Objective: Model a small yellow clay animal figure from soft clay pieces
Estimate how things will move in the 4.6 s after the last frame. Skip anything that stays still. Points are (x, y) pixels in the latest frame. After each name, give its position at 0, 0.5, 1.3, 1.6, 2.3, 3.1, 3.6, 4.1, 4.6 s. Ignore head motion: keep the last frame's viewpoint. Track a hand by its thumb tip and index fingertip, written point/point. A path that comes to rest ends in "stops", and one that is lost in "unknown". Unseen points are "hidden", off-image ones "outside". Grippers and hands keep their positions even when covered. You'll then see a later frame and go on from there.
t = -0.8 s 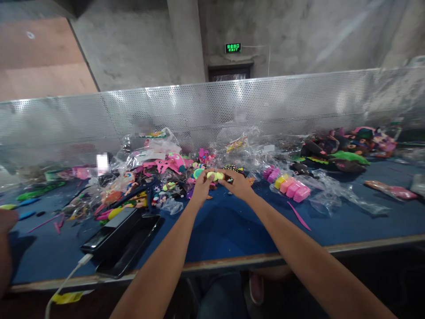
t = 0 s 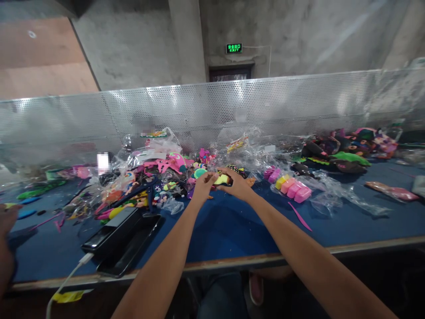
yellow clay figure: (222, 179) (225, 182) (224, 203) stops
orange clay lump in plastic wrap: (251, 182) (251, 182) (251, 182) (251, 182) (251, 182) (249, 183) (247, 184) (224, 185) (219, 185)
left hand: (219, 174)/(218, 174) (221, 176)/(220, 175) (214, 185)/(213, 188) (220, 188)/(218, 190) (211, 198)/(214, 193) (211, 196)/(211, 196) (211, 179)/(210, 182) (215, 179)/(214, 176) (219, 181)/(215, 188)
right hand: (219, 187)/(217, 169) (219, 185)/(216, 177) (215, 196)/(217, 201) (231, 177)/(230, 181) (231, 192)/(228, 191) (239, 174)/(236, 175) (252, 179)/(255, 178) (229, 174)/(230, 174) (226, 175)/(227, 178)

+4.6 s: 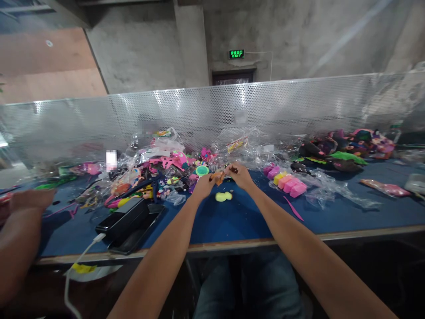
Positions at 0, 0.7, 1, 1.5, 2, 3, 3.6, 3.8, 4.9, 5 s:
orange clay lump in plastic wrap: (218, 178) (220, 176) (218, 177) (217, 177) (213, 175) (233, 185) hidden hidden hidden hidden
left hand: (219, 176)/(215, 183) (218, 179)/(219, 177) (217, 176)/(217, 176) (220, 179)/(219, 181) (214, 173)/(212, 177) (208, 175)/(212, 170) (220, 177)/(219, 176) (221, 180)/(219, 175) (221, 175)/(219, 174) (221, 175)/(220, 174)
right hand: (225, 170)/(226, 173) (223, 177)/(220, 175) (220, 180)/(220, 179) (222, 177)/(223, 181) (233, 163)/(230, 164) (235, 177)/(235, 179) (226, 170)/(227, 170) (222, 174)/(221, 172) (221, 176)/(219, 175) (221, 176)/(219, 175)

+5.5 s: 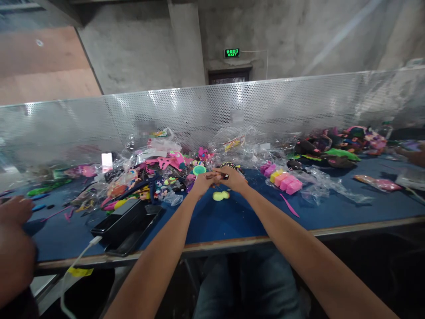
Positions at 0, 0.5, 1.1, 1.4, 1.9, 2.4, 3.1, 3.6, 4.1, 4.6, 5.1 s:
left hand: (222, 177)/(222, 178) (217, 172)/(219, 173) (217, 171)/(220, 178) (217, 171)/(220, 177) (222, 176)/(224, 178) (219, 171)/(221, 177) stops

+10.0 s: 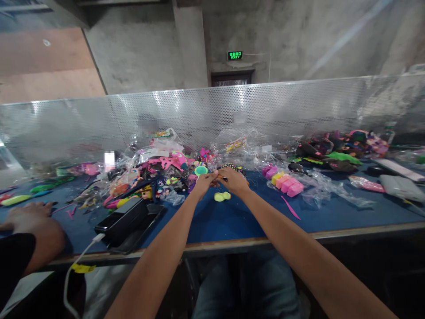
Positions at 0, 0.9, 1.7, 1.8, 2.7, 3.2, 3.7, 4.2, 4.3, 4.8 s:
left hand: (218, 172)/(220, 181) (218, 173)/(219, 179) (218, 172)/(219, 178) (218, 172)/(219, 177) (218, 173)/(219, 177) (218, 173)/(218, 178) (219, 174)/(218, 178) (213, 169)/(215, 175) (211, 168)/(213, 174) (217, 171)/(217, 174)

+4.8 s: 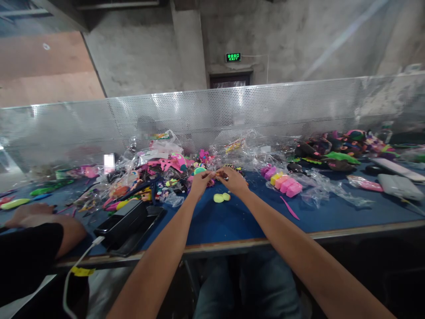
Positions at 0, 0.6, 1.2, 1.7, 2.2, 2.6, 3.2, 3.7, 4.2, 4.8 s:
yellow clay figure: (222, 198) (222, 198) (222, 198) (222, 198) (218, 183) (216, 183) (219, 193) stops
small orange clay strip: (216, 175) (217, 172) (218, 174) (227, 169) (228, 169) (226, 170) (227, 174) (221, 178) (215, 177) (213, 176)
left hand: (216, 172)/(217, 175) (216, 174)/(216, 170) (217, 174)/(217, 172) (224, 188)/(224, 184) (223, 183)/(218, 180) (223, 182)/(220, 178) (222, 196)/(224, 185) (220, 178)/(218, 183) (217, 174)/(218, 179) (217, 174)/(219, 175)
right hand: (217, 177)/(217, 173) (218, 175)/(216, 173) (218, 176)/(216, 172) (224, 169)/(223, 168) (224, 171)/(223, 168) (223, 173)/(221, 169) (222, 176)/(221, 174) (218, 181)/(215, 176) (227, 167)/(225, 167) (228, 188)/(232, 189)

